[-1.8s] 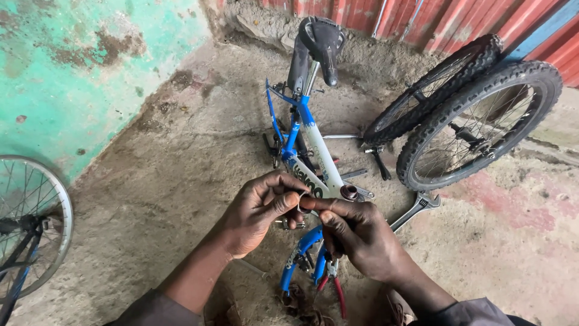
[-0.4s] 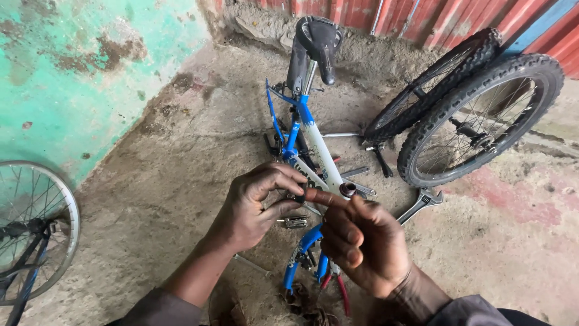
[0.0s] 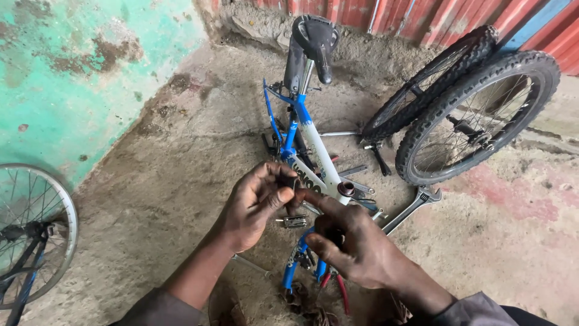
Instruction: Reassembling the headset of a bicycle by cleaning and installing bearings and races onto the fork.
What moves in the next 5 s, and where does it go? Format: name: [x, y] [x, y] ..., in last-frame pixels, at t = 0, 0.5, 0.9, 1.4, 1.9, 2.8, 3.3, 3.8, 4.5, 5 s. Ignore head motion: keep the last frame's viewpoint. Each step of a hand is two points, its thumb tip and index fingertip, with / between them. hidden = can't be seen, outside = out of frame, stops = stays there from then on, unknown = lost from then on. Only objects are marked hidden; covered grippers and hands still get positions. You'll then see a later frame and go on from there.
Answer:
small metal headset locknut: [289, 184] [287, 198] [289, 184] [290, 183] [291, 187] [307, 206] [305, 209] [302, 216] [312, 199] [320, 203]
left hand: [290, 192]/[294, 179] [288, 181]/[287, 201] [285, 185]/[293, 177] [284, 183]/[292, 181] [293, 196]/[295, 182] [306, 221]/[310, 192] [303, 230]/[309, 176] [296, 224]/[273, 146] [325, 219]/[315, 179] [318, 212]/[322, 189]
right hand: [309, 234]/[294, 195] [323, 228]/[294, 197] [303, 239]/[306, 173] [288, 255]/[293, 188] [312, 234]/[294, 193] [318, 199]/[311, 183] [311, 210]/[302, 193] [303, 223]/[303, 194] [325, 195]/[328, 163] [326, 184]/[313, 177]

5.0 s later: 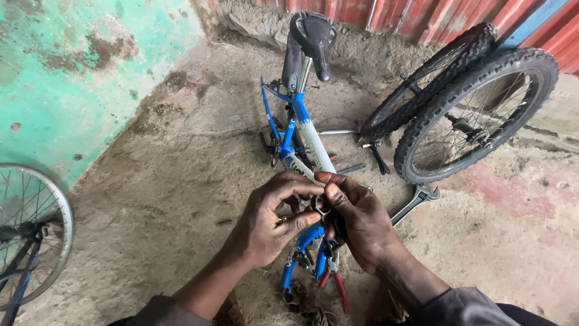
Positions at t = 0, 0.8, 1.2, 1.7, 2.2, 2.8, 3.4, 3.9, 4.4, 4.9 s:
small metal headset locknut: [321, 205] [272, 162] hidden hidden hidden hidden hidden hidden hidden hidden
black threaded headset race: hidden hidden [333, 207] [311, 221] [311, 207] [310, 188] [314, 194] [310, 197] [299, 198] [304, 217]
left hand: [320, 214]/[324, 191] [275, 175]/[269, 157] [303, 192]/[308, 194] [291, 181]/[318, 205] [287, 187]/[319, 207] [304, 188]/[305, 185] [326, 211]/[324, 172] [311, 213]/[318, 186] [301, 211]/[313, 186] [305, 198]/[313, 213]
right hand: [327, 185]/[314, 178] [319, 215]/[315, 178] [355, 178]/[328, 167] [313, 198]/[318, 164] [301, 212]/[298, 193] [319, 185]/[312, 190] [325, 186]/[306, 197] [325, 193]/[298, 211] [353, 168]/[286, 195] [311, 223]/[294, 224]

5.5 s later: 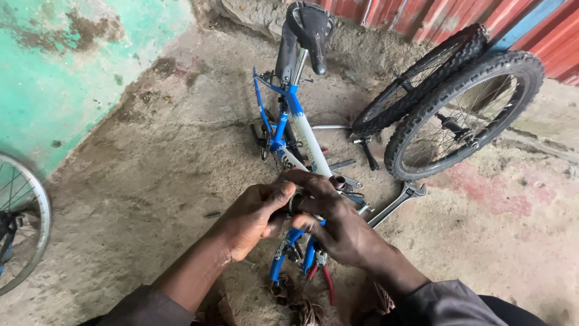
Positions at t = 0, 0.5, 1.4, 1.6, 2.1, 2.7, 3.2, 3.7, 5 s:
black threaded headset race: [295, 203] [291, 205] [345, 161] [324, 175] [355, 150] [336, 181] stops
left hand: [294, 186]/[289, 215] [296, 188]/[306, 201] [305, 193]/[308, 201] [304, 188]/[312, 189] [310, 198]/[313, 198] [307, 204]/[312, 208] [310, 204]/[314, 206] [308, 204]/[312, 207] [309, 207]/[310, 211]
right hand: [295, 223]/[284, 215] [290, 218]/[296, 210] [350, 153]/[358, 158] [327, 163]/[331, 168] [343, 160]/[344, 145] [342, 189]/[332, 169] [341, 189]/[332, 172] [332, 190]/[339, 176] [344, 189]/[330, 174]

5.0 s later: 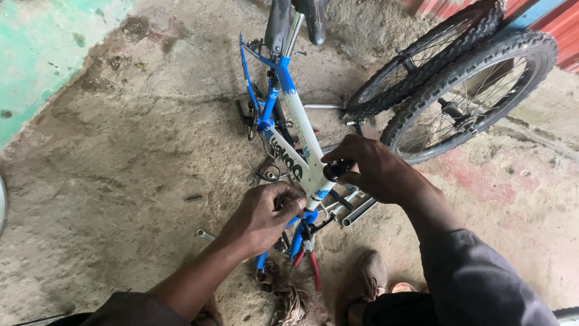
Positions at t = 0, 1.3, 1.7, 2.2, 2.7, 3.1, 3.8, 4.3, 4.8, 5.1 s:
right hand: [339, 179]/[324, 161] [339, 180]/[324, 160] [336, 181]/[327, 161] [335, 180]/[325, 164] [327, 173]/[333, 160] [336, 176]/[322, 159] [330, 176]/[327, 159] [333, 178]/[330, 162] stops

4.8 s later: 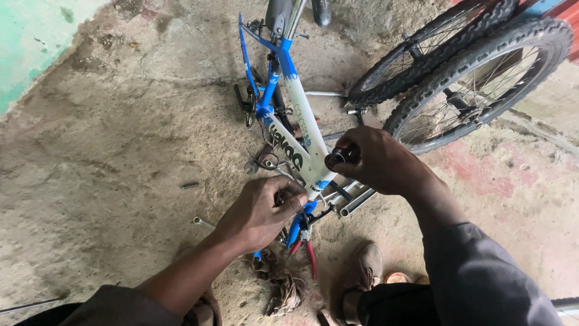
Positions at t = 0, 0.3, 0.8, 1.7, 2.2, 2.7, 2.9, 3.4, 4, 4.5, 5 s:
left hand: [301, 195]/[303, 198] [301, 196]/[303, 198] [300, 194]/[302, 197] [304, 197]/[306, 199] [305, 199]/[304, 201] [305, 200]/[304, 205] [307, 200]/[305, 205] [305, 198]/[304, 201] [299, 198]/[303, 200] [310, 202]/[309, 202] [314, 177]/[311, 183]
right hand: [336, 170]/[338, 148] [341, 168]/[329, 148] [339, 171]/[333, 149] [326, 165]/[331, 151] [340, 170]/[332, 151] [327, 163]/[348, 161] [325, 156]/[353, 165] [332, 163]/[341, 154] [332, 167]/[330, 146] [322, 161]/[345, 160] [324, 158]/[346, 147]

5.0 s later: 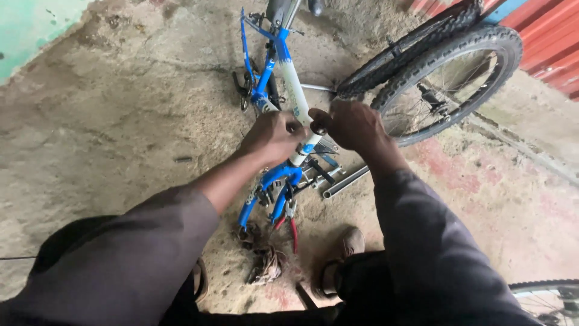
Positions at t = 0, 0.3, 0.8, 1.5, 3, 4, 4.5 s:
left hand: [300, 129]/[298, 138] [317, 141]/[309, 147] [308, 158]/[302, 157] [280, 154]/[276, 154] [286, 157]/[281, 154] stops
right hand: [309, 120]/[329, 116] [316, 132]/[310, 116] [302, 119]/[329, 130] [323, 115]/[311, 101] [319, 111]/[316, 99] [309, 133]/[311, 112] [302, 123]/[320, 124]

